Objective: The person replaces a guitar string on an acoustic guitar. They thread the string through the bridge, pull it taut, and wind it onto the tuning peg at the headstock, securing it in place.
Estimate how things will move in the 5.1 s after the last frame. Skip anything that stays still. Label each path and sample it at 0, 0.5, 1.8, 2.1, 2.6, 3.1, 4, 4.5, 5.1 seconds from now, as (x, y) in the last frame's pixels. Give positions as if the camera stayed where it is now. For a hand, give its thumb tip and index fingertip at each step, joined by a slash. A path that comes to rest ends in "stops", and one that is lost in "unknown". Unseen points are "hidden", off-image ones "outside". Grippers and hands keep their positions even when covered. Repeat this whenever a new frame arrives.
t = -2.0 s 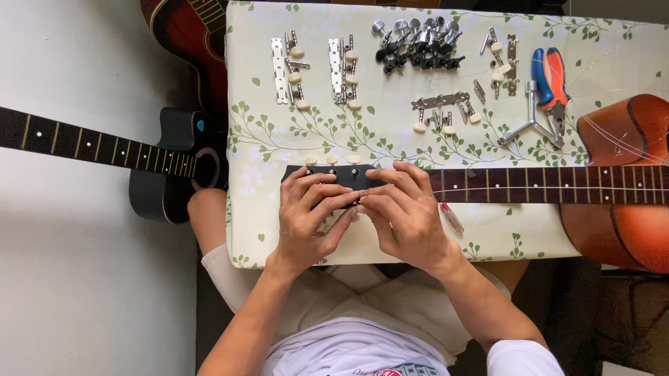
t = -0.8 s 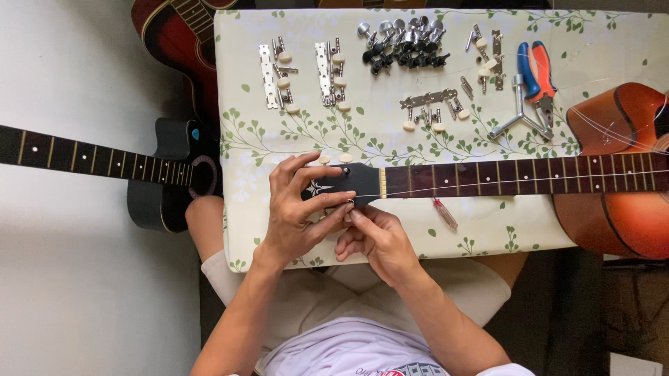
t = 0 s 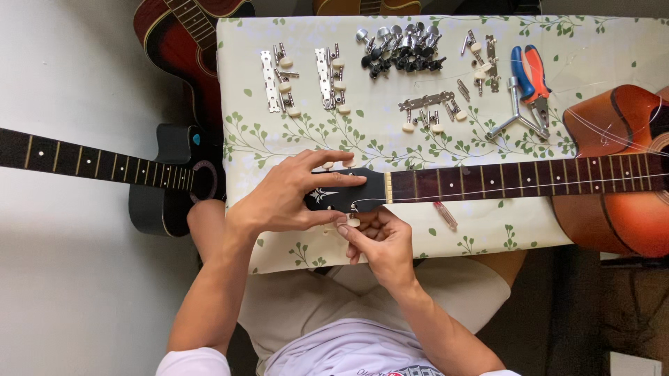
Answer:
orange sunburst acoustic guitar: (554, 176) (544, 171) (544, 171) (549, 173) (563, 170) stops
cream tuning peg knob: (353, 221) (352, 218) (349, 217) (350, 218) (352, 208) stops
left hand: (346, 216)/(362, 181) (345, 209)/(354, 196) (347, 205)/(355, 181) (325, 161)/(314, 140) (282, 144)/(295, 137) (284, 149)/(292, 140) (291, 152)/(297, 141) stops
right hand: (341, 229)/(350, 221) (349, 222)/(350, 226) (348, 214)/(340, 225) (346, 214)/(344, 219) (363, 209)/(333, 215) (359, 202)/(342, 210) (343, 206)/(342, 209) (355, 202)/(343, 215) (346, 209)/(342, 214)

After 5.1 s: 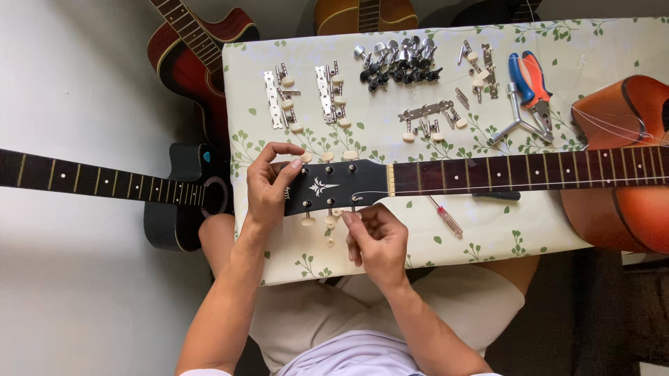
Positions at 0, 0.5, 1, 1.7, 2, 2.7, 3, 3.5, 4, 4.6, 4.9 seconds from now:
orange sunburst acoustic guitar: (561, 170) (560, 170) (561, 172) (569, 178) stops
thin silver guitar string: (521, 185) (519, 185) (520, 188) (525, 191) (526, 193) (525, 191) (527, 190) (529, 192) (531, 197) stops
left hand: (298, 161)/(302, 151) (348, 192)/(289, 128) (351, 198)/(302, 141) (351, 200)/(307, 150) (352, 200)/(308, 150) (349, 193)/(309, 147) (348, 197)/(310, 148) (345, 197)/(310, 149) (343, 192)/(311, 149) (340, 186)/(311, 151) (337, 179)/(311, 149)
right hand: (349, 217)/(346, 222) (354, 216)/(345, 218) (357, 213)/(345, 226) (352, 223)/(351, 225) (360, 219)/(346, 230) (357, 217)/(343, 220) (358, 218)/(358, 226) (353, 219)/(354, 228) (355, 220)/(347, 232) (351, 225)/(352, 231) (364, 219)/(340, 233)

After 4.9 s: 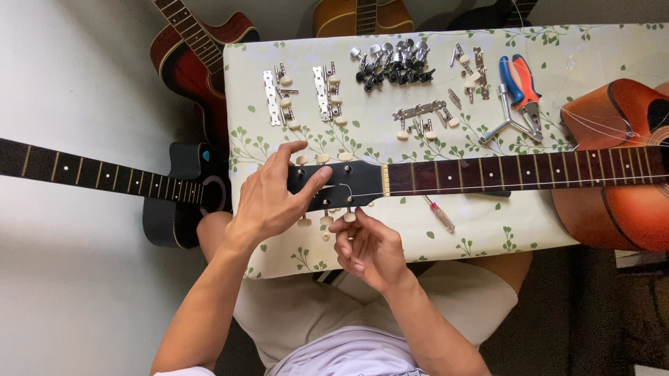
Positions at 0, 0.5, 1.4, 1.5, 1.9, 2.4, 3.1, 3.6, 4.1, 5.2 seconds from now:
right hand: (357, 212)/(333, 226) (359, 214)/(342, 223) (343, 223)/(349, 233) (339, 224)/(350, 236) (357, 215)/(340, 229) (350, 219)/(345, 233) (360, 217)/(338, 231) (354, 218)/(343, 219) (352, 223)/(347, 236) (356, 223)/(341, 231)

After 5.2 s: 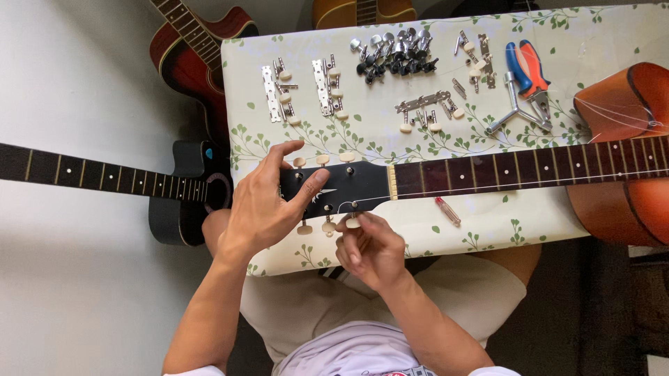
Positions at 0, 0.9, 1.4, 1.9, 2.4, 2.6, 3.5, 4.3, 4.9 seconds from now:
orange sunburst acoustic guitar: (567, 165) (566, 164) (567, 163) (562, 165) (554, 161) (552, 160) (552, 152) stops
left hand: (324, 174)/(300, 144) (327, 175)/(301, 143) (327, 175)/(302, 144) (329, 173)/(304, 146) (312, 159)/(293, 147) (313, 161)/(296, 150) (332, 169)/(318, 159) (438, 166)/(441, 145) outside
right hand: (355, 218)/(341, 226) (358, 219)/(334, 227) (359, 219)/(352, 236) (341, 220)/(344, 232) (371, 222)/(363, 236) (388, 227)/(379, 238) (481, 202)/(500, 181) outside outside

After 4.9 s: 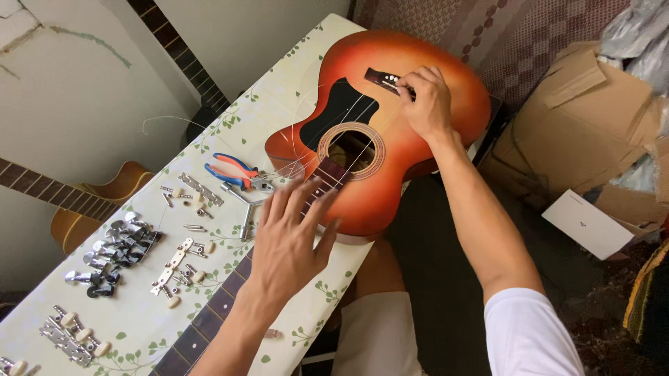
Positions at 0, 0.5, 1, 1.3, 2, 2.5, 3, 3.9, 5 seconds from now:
thin silver guitar string: (345, 117) (362, 107) (306, 156) (263, 178) (187, 197) (138, 222) (141, 223) (149, 221) (214, 295)
left hand: (335, 216)/(329, 193) (336, 160)/(322, 117) (302, 173)/(292, 165) (249, 203)/(242, 203) (214, 226)/(211, 223) (191, 230)/(184, 226) (170, 233)/(160, 234) (146, 258)/(153, 243) outside/(158, 360)
right hand: (403, 88)/(402, 86) (391, 103)/(392, 98) (334, 146)/(330, 146) (296, 158)/(292, 158) (191, 181)/(188, 187) (116, 206)/(130, 208) (194, 141)/(215, 149) (228, 142)/(241, 151) (191, 315)/(198, 314)

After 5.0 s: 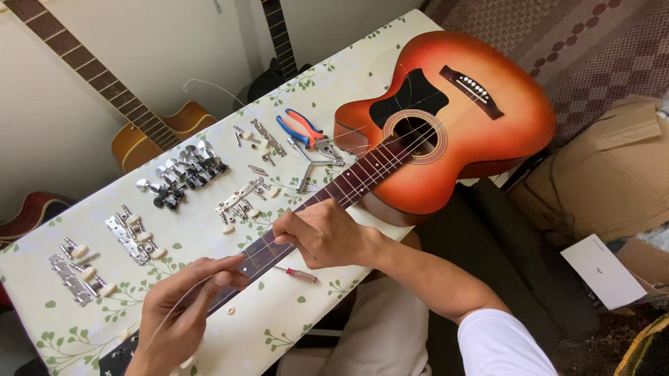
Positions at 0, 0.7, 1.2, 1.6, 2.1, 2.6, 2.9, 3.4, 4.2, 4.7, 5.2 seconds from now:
thin silver guitar string: (319, 212) (303, 225) (262, 247) (258, 253) (243, 262) (227, 270) (223, 277) (223, 279) (231, 273) (230, 271) (235, 263)
left hand: (228, 279)/(245, 261) (109, 339)/(117, 324) (123, 358)/(125, 352) (128, 361)/(128, 353) (132, 372)/(124, 351) (124, 370)/(117, 357) (119, 368)/(98, 365) (110, 368)/(101, 369) (102, 371)/(116, 372) (102, 368)/(112, 369) outside
right hand: (279, 231)/(286, 231) (238, 265)/(240, 267) (208, 288)/(196, 305) (169, 324)/(165, 331) (131, 357)/(141, 355) (125, 351)/(123, 362) (123, 349)/(113, 360) (119, 349)/(109, 360) (131, 341)/(119, 350) (118, 345)/(111, 357) (131, 337)/(138, 345)

